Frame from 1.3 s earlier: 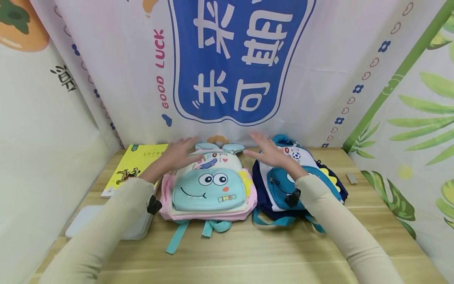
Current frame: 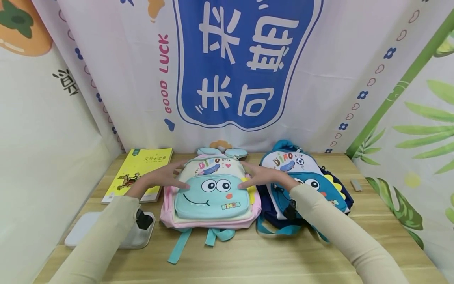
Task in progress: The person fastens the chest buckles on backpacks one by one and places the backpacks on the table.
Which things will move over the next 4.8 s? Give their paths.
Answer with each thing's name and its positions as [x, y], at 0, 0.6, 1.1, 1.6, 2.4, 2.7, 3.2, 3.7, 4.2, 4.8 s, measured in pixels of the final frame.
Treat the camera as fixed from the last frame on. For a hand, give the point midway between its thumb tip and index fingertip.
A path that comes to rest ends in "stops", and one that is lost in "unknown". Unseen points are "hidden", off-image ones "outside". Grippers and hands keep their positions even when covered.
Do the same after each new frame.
pink and mint dinosaur backpack: [211, 192] [211, 192] [210, 193] [210, 193] [210, 192] [210, 191] [209, 191] [209, 191] [209, 189] [219, 184]
right hand: [232, 172] [234, 177] [237, 184] [239, 187] [241, 185] [242, 178] [240, 174] [241, 176] [240, 174] [240, 158]

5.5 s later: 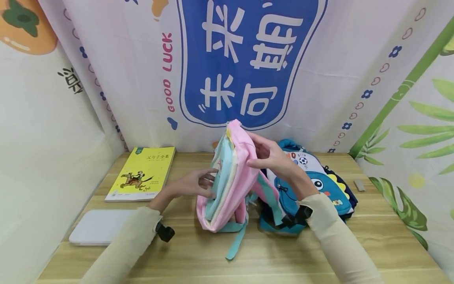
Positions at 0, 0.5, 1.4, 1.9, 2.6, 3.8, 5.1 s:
pink and mint dinosaur backpack: [228, 177] [233, 174] [220, 176] [218, 177] [220, 176] [210, 176] [201, 178]
left hand: [211, 183] [217, 183] [190, 161] [189, 127] [204, 136] [188, 140] [177, 144]
right hand: [236, 146] [228, 137] [209, 141] [204, 141] [205, 143] [219, 166] [220, 196]

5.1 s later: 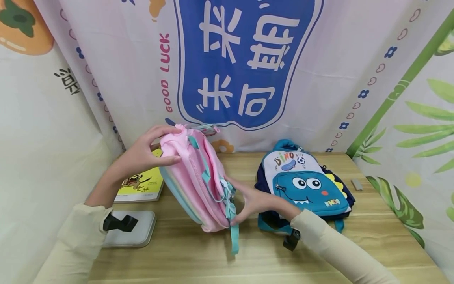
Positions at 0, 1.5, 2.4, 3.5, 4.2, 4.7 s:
pink and mint dinosaur backpack: [199, 178] [199, 186] [206, 190] [209, 190] stops
left hand: [175, 144] [162, 169] [163, 188] [167, 199] [171, 203] [170, 198]
right hand: [219, 196] [226, 203] [231, 202] [236, 201] stops

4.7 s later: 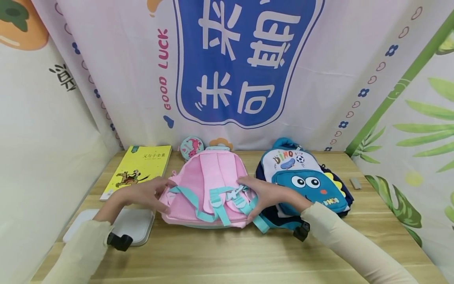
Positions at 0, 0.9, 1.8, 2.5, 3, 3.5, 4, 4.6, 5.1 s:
left hand: [169, 197] [216, 181] [229, 190] [225, 191] [221, 196] [218, 192] [215, 189] [212, 188] [203, 187]

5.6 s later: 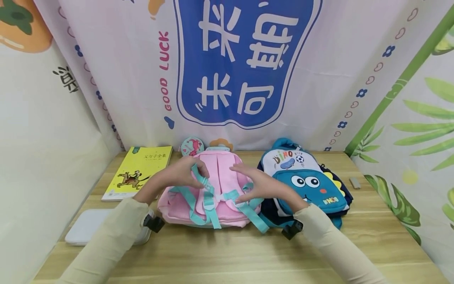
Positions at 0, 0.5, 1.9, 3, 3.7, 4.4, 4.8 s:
left hand: [199, 184] [204, 179] [205, 179] stops
right hand: [227, 184] [217, 178] [214, 195] [216, 197] [218, 187] stops

